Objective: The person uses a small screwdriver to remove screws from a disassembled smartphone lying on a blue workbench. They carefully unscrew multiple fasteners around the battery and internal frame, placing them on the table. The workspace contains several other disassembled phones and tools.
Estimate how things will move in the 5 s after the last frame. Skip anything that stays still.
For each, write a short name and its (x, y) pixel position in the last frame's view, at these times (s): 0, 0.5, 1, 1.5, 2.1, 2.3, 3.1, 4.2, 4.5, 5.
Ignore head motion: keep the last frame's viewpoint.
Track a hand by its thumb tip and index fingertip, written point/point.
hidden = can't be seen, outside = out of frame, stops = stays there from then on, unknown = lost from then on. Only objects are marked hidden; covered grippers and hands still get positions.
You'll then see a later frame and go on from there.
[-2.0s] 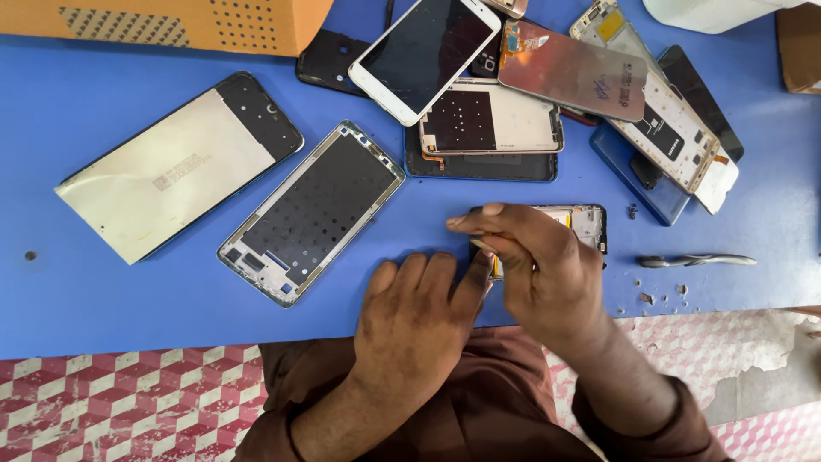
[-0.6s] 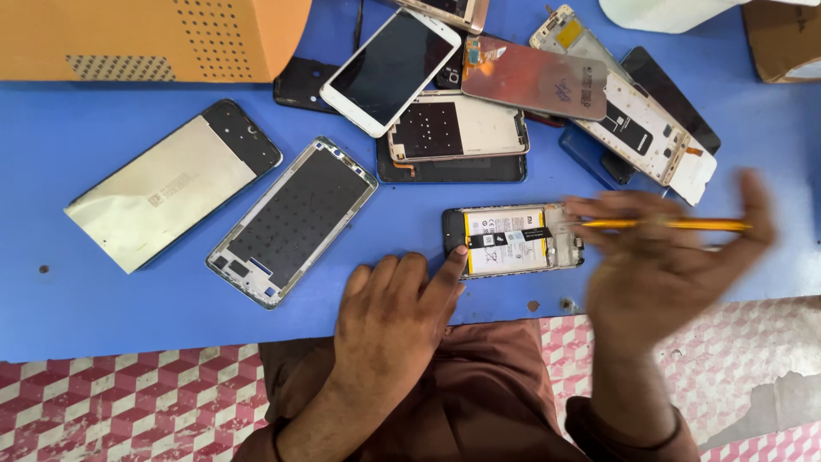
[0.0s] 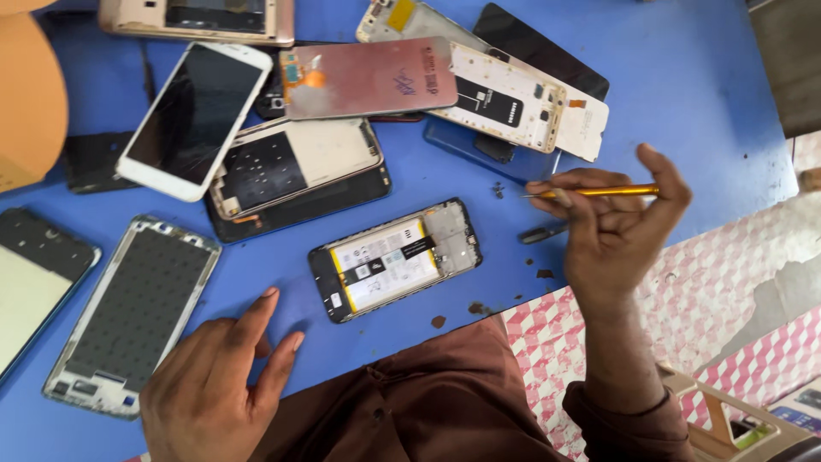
small orange screwdriver: (603, 191) (579, 203) (589, 202) (590, 196) (581, 188) (579, 193) (587, 191) (609, 206) stops
left hand: (297, 335)/(270, 292) (282, 342)/(254, 301) (289, 337)/(260, 297) (299, 320)/(272, 287) (497, 230)/(486, 193) (501, 225)/(492, 194) (502, 215)/(491, 200) (522, 223)/(510, 212) (523, 224)/(511, 213) (529, 225)/(516, 214)
right hand: (578, 185)/(641, 151) (558, 195)/(603, 179) (573, 190)/(618, 179) (575, 186)/(626, 168) (566, 179)/(622, 153) (568, 183)/(617, 156) (567, 179)/(626, 155) (595, 201)/(649, 174) stops

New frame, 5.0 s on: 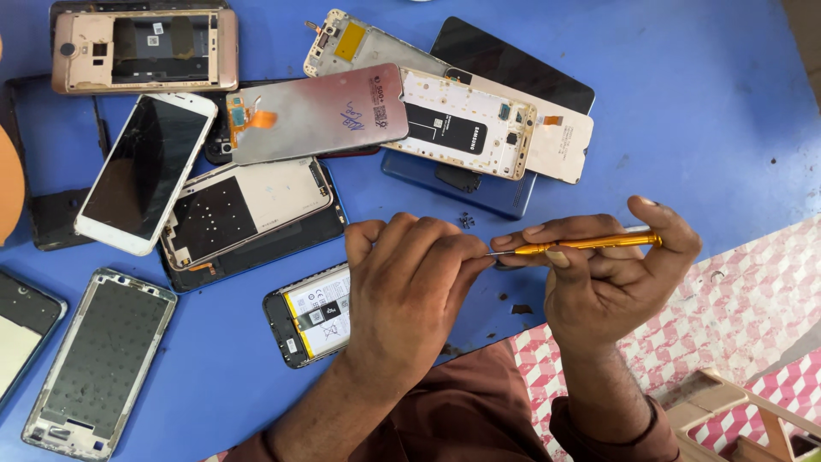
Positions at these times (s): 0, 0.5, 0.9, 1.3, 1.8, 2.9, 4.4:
small orange screwdriver: (582, 244) (592, 237) (596, 227) (486, 282) (394, 285) (382, 301) (303, 319)
left hand: (494, 262)/(476, 253) (481, 281)/(446, 222) (276, 354)/(241, 345) (321, 376)/(285, 360) (336, 375)/(298, 332) (312, 367)/(306, 342) (310, 370)/(306, 342)
right hand: (565, 243)/(631, 207) (576, 229)/(644, 202) (606, 219)/(596, 224) (484, 275)/(494, 269) (387, 297)/(436, 226) (370, 303)/(397, 256) (322, 314)/(265, 294)

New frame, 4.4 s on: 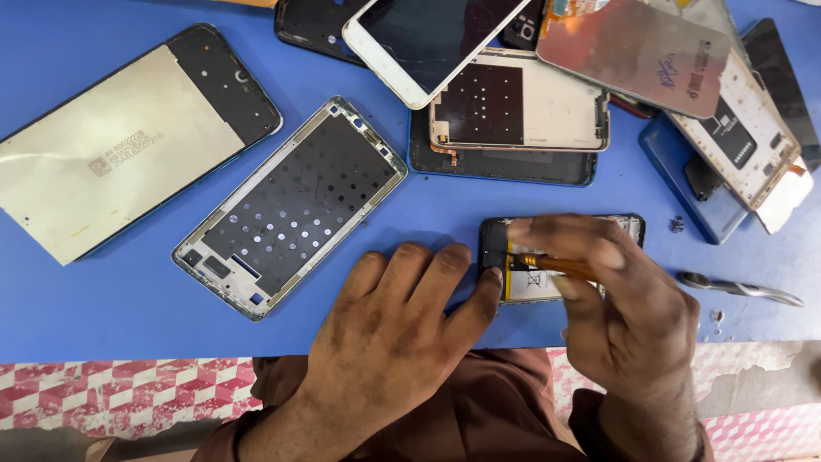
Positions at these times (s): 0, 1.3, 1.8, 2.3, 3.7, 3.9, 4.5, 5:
small orange screwdriver: (561, 266) hidden (543, 255) (543, 252) (544, 249) (543, 249) stops
left hand: (472, 311)/(480, 281) (481, 311)/(467, 195) (478, 304)/(458, 189) (481, 306)/(457, 190) (483, 309)/(457, 191) (484, 309)/(463, 194) stops
right hand: (552, 265)/(560, 225) (516, 247)/(539, 231) (519, 246)/(557, 227) (516, 242)/(569, 217) (538, 238)/(567, 216) (547, 233)/(573, 219) (541, 241)/(566, 218) (536, 230)/(568, 215)

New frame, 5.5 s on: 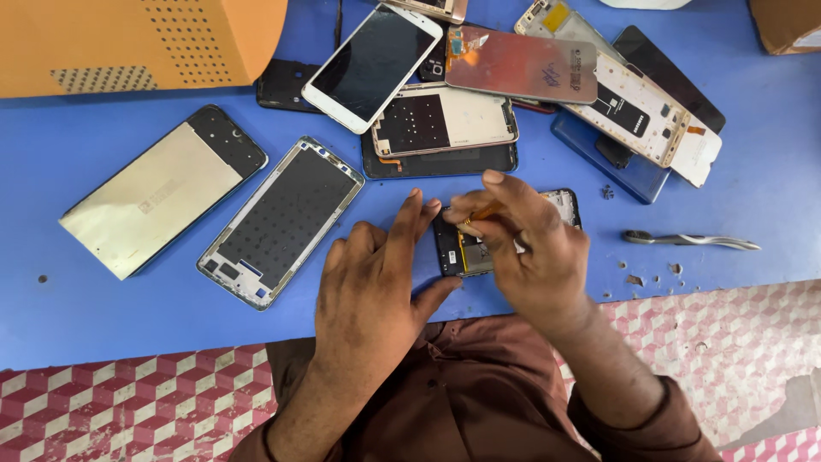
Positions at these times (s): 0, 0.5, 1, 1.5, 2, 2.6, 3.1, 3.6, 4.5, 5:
small orange screwdriver: (481, 213) (471, 221) (462, 229) (466, 227) (521, 225) (680, 274) (650, 300) (634, 291) (699, 288) (720, 220)
left hand: (455, 290)/(412, 193) (451, 292)/(407, 200) (448, 293)/(404, 201) (455, 296)/(411, 203) (457, 291)/(431, 203) (453, 304)/(446, 269) (447, 300)/(442, 268) (450, 300)/(431, 259) (437, 307)/(429, 269) (417, 317)/(414, 271)
right hand: (478, 214)/(492, 173) (484, 216)/(456, 188) (460, 231)/(473, 195) (486, 229)/(474, 191) (522, 220)/(580, 198) (660, 277)/(753, 284) (629, 297)/(678, 296) (620, 270)/(610, 280) (677, 283)/(787, 295) (697, 213)/(811, 210)

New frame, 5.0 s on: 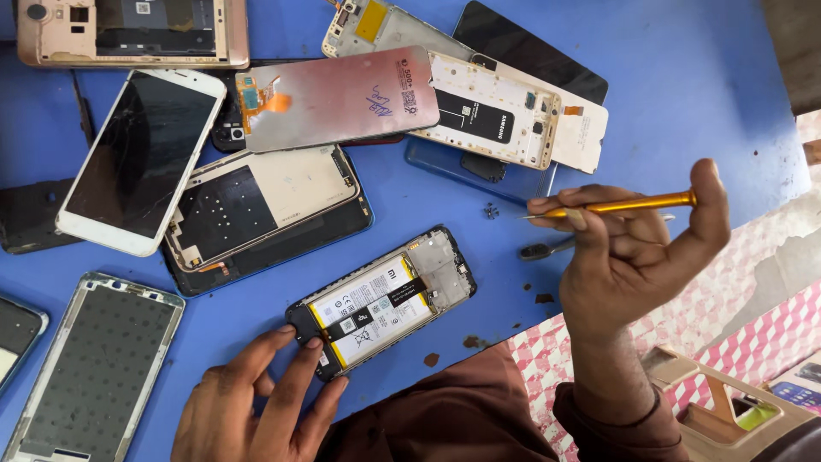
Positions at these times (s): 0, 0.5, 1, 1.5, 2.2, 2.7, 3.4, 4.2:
small orange screwdriver: (616, 205) (579, 195) (570, 196) (583, 204) (473, 252) (444, 264) (447, 267) (477, 284)
left hand: (335, 384)/(311, 343) (328, 387)/(298, 351) (326, 391)/(294, 355) (330, 389)/(299, 356) (399, 360)/(358, 332) (393, 352)/(358, 341) (393, 353)/(361, 344) (384, 364)/(366, 354)
right hand: (593, 199)/(703, 180) (556, 195)/(638, 157) (541, 199)/(617, 162) (570, 201)/(659, 166) (469, 258)/(499, 183) (434, 273)/(467, 199) (440, 274)/(475, 198) (465, 299)/(526, 209)

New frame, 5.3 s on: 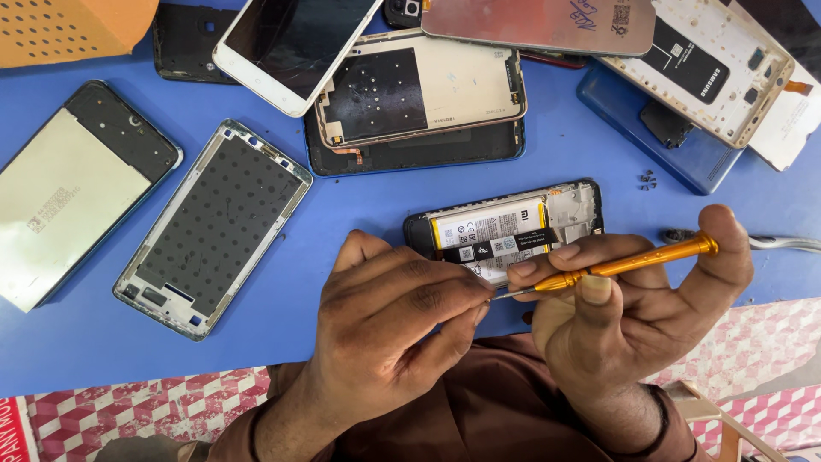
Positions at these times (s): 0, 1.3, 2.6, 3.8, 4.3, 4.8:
small orange screwdriver: (613, 267) (609, 273) (572, 311) (554, 295) (549, 293) (560, 290)
right hand: (603, 278)/(712, 215) (594, 280)/(698, 233) (503, 313)/(516, 293) (504, 309)/(508, 289) (501, 302)/(511, 292) (512, 289)/(528, 286)

